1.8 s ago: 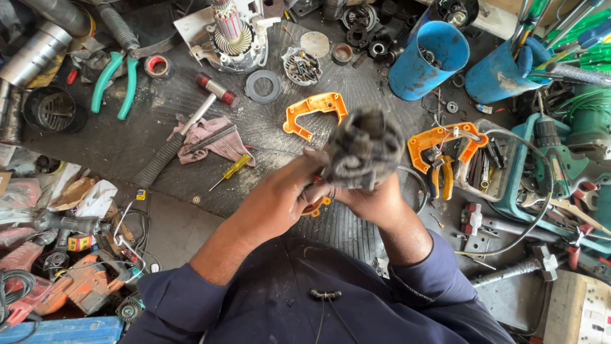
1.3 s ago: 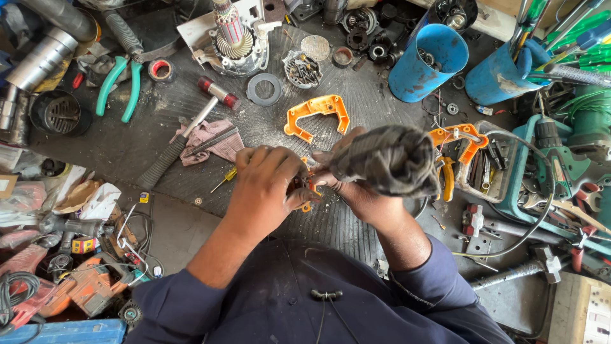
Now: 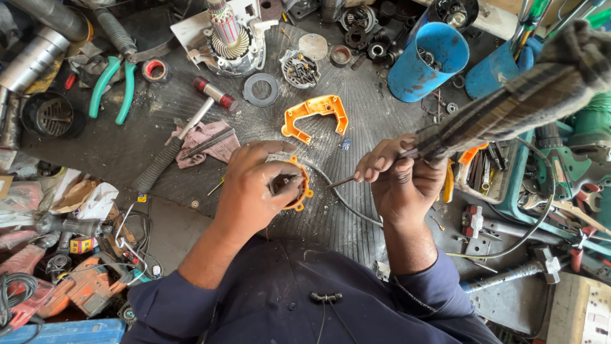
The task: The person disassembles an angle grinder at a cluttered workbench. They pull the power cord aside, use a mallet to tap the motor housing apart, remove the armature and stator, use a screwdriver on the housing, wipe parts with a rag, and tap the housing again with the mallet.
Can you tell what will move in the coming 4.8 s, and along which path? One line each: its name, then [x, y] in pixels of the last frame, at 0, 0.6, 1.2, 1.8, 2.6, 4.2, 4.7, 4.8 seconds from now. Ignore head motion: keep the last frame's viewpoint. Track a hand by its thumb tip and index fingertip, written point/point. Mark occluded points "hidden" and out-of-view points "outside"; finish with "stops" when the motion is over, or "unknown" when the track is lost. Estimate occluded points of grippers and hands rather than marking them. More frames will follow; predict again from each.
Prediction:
long screwdriver with cloth-wrapped handle: [458, 129] [433, 113] [278, 143] [298, 176] [252, 210] hidden hidden hidden
orange motor housing with red wires: [289, 185] [283, 192] [276, 203] [270, 206] hidden [320, 197] hidden hidden
left hand: [300, 182]/[295, 174] [266, 120]/[264, 110] [266, 199]/[264, 180] [287, 230]/[268, 168] [304, 207]/[285, 165] [353, 265]/[372, 212] unknown
right hand: [403, 163]/[400, 146] [379, 165]/[374, 145] [272, 181]/[270, 175] [284, 199]/[285, 161] [231, 222]/[236, 194] unknown

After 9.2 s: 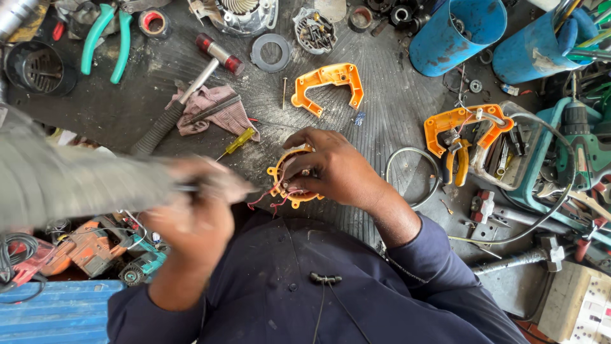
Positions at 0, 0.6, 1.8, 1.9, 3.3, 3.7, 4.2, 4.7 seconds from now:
long screwdriver with cloth-wrapped handle: [110, 183] [167, 76] [167, 89] stops
orange motor housing with red wires: [297, 176] [294, 176] [299, 177] [299, 177] [296, 192] [312, 181] stops
red-faced mallet: [187, 96] [187, 96] [187, 96] [187, 96] [187, 96] [187, 96] [187, 98] [171, 111]
empty orange handle half: [327, 75] [327, 75] [335, 74] stops
long thin screw: [284, 93] [284, 93] [297, 83] [307, 74] [287, 68] stops
left hand: [216, 159]/[219, 156] [213, 103]/[213, 83] [292, 101]/[277, 92] [300, 90]/[295, 86] [202, 189]/[205, 186] [106, 125]/[106, 112] [169, 139]/[155, 109] [163, 152]/[174, 153]
right hand: [292, 191]/[286, 178] [286, 190]/[283, 178] [321, 88]/[322, 86] [319, 85]/[321, 85] [313, 210]/[299, 190] [321, 215]/[313, 187] [302, 210]/[300, 189] [318, 209]/[314, 181]

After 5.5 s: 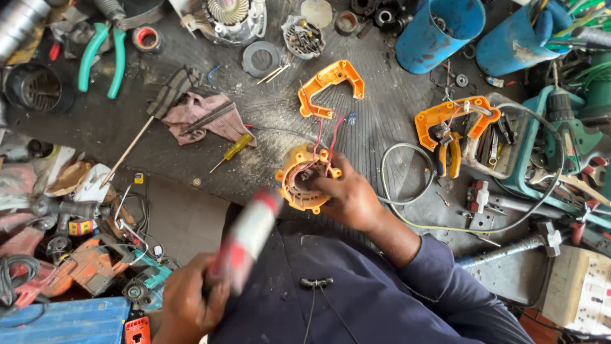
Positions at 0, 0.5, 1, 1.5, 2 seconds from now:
orange motor housing with red wires: [306, 178] [320, 155] [314, 149] [317, 142] [328, 133]
red-faced mallet: [234, 256] [220, 328] [261, 316] [249, 196] [225, 208]
left hand: [227, 274]/[214, 255] [233, 313]/[220, 288] [253, 272]/[236, 267] [246, 236]/[233, 231] [236, 230]/[223, 228]
right hand: [318, 203]/[309, 183] [326, 178]/[320, 162] [325, 175]/[316, 157] [332, 167]/[323, 151] [308, 156]/[327, 120]

